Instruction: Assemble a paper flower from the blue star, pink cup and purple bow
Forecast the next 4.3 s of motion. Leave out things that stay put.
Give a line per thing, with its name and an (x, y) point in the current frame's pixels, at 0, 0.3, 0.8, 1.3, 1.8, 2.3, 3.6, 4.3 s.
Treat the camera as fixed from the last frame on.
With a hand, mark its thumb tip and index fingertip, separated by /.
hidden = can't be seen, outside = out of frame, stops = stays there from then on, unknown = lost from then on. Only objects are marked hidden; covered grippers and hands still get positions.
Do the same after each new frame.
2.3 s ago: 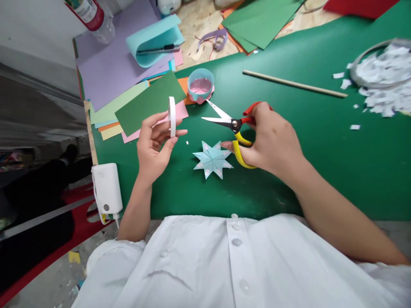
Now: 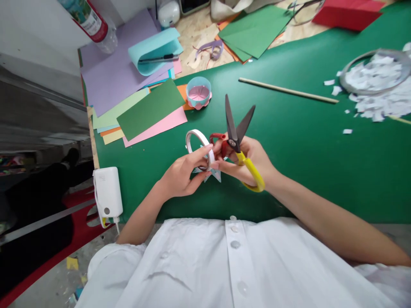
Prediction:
white tape roll: (200, 151) (197, 136) (171, 111) (185, 120) (185, 121) (173, 117) (151, 116) (151, 116)
red and yellow scissors: (236, 147) (235, 149) (236, 119) (228, 128) (228, 131) (234, 124) (221, 133) (224, 133)
small white piece of tape: hidden hidden hidden hidden hidden (194, 122) (188, 135) (184, 130)
left hand: (210, 174)/(215, 146) (201, 162)/(203, 141) (188, 137)/(171, 107) (191, 149)/(199, 137) (189, 151)/(199, 138) (180, 140)/(191, 123) (183, 139)/(189, 139) (187, 141)/(184, 133)
right hand: (207, 174)/(217, 154) (209, 167)/(225, 150) (217, 132)/(240, 112) (220, 128)/(238, 123) (239, 122)/(245, 132) (237, 118)/(243, 122) (222, 134)/(232, 128) (218, 138)/(231, 123)

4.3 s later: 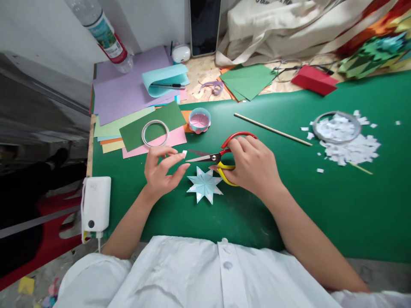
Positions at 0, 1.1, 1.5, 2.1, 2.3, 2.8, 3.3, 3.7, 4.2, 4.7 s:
blue paper star: (205, 185) (208, 187) (209, 181) (209, 180) (208, 180) (208, 180) (208, 174) stops
small white piece of tape: (184, 153) (202, 159) (198, 169) (200, 168) (200, 168) (200, 167) hidden hidden hidden hidden
left hand: (186, 163)/(184, 157) (192, 176)/(204, 160) (196, 169)/(197, 169) (199, 169)/(201, 171) (199, 169)/(200, 172) (199, 168)/(199, 171) (201, 172)/(204, 166) (204, 179)/(208, 164) (212, 188)/(212, 163) (206, 182)/(202, 165)
right hand: (213, 162)/(226, 150) (206, 179)/(205, 170) (203, 173)/(206, 173) (203, 173)/(204, 171) (203, 172)/(204, 170) (202, 171)/(204, 170) (206, 166)/(208, 169) (212, 164)/(211, 167) (213, 164)/(212, 167) (213, 168)/(208, 170)

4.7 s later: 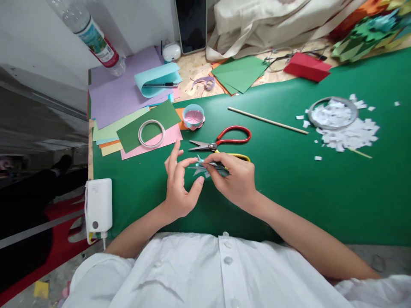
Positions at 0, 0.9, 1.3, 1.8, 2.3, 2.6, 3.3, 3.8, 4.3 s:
red and yellow scissors: (217, 147) (217, 147) (217, 147) (217, 147) (217, 147) (217, 147) (216, 145) (218, 129) (222, 128)
blue paper star: (204, 167) (202, 176) (197, 178) (202, 184) (204, 184) (204, 185) (206, 184) (202, 173) (202, 178)
left hand: (202, 177)/(198, 160) (194, 163)/(192, 167) (197, 162)/(189, 165) (204, 165)/(197, 170) (205, 168)/(200, 174) (205, 169)/(200, 175) (209, 171)/(204, 171) (206, 159)/(203, 159) (205, 161)/(201, 162)
right hand: (209, 162)/(203, 165) (213, 141)/(212, 143) (202, 57)/(209, 44) (191, 48)/(205, 45) (189, 48)/(204, 46) (189, 46)/(203, 44) (216, 162)/(214, 149) (216, 137)/(213, 135) (200, 50)/(204, 38)

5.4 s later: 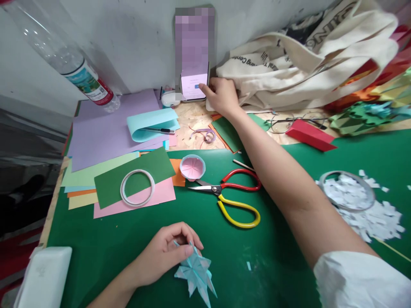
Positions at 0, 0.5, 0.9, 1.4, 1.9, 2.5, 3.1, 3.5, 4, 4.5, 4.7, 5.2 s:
right hand: (196, 83)/(211, 94) (196, 83)/(210, 95) (196, 83)/(209, 95) (196, 84)/(209, 95) (201, 83)/(205, 91) (203, 84)/(197, 77) (202, 66)/(199, 51) (207, 72)/(200, 61) (209, 75)/(198, 69) (211, 72)/(197, 68) (213, 73)/(199, 65) (202, 78)/(193, 62)

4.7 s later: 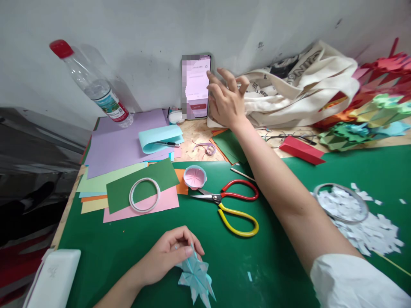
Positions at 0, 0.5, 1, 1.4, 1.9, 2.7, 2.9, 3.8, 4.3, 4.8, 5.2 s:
right hand: (213, 98)/(202, 91) (204, 102)/(197, 90) (211, 98)/(203, 95) (208, 101)/(196, 99) (211, 102)/(201, 91) (211, 101)/(201, 97) (211, 102)/(201, 94) (206, 95)/(210, 94) stops

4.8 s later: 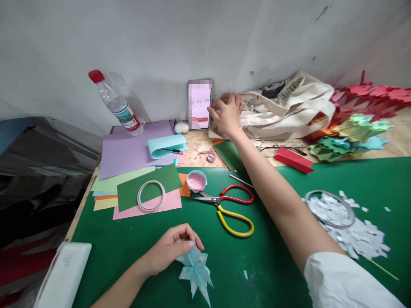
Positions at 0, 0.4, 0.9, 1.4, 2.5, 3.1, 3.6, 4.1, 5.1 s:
blue paper star: (196, 270) (196, 270) (196, 270) (194, 272) (201, 270) (202, 266) (204, 268) (203, 265) (209, 262)
left hand: (195, 242)/(193, 244) (196, 242)/(193, 246) (196, 242)/(195, 246) (196, 240)/(194, 243) (203, 259)/(197, 244) (202, 256)/(197, 245) (204, 254)/(201, 244) (202, 250)/(202, 242) (202, 257)/(192, 255)
right hand: (208, 108)/(212, 109) (209, 108)/(212, 108) (211, 109)/(212, 107) (216, 98)/(216, 97) (204, 249)/(209, 254) (201, 247)/(213, 254) (203, 252)/(209, 252) (205, 249)/(209, 250) (206, 268)/(207, 243)

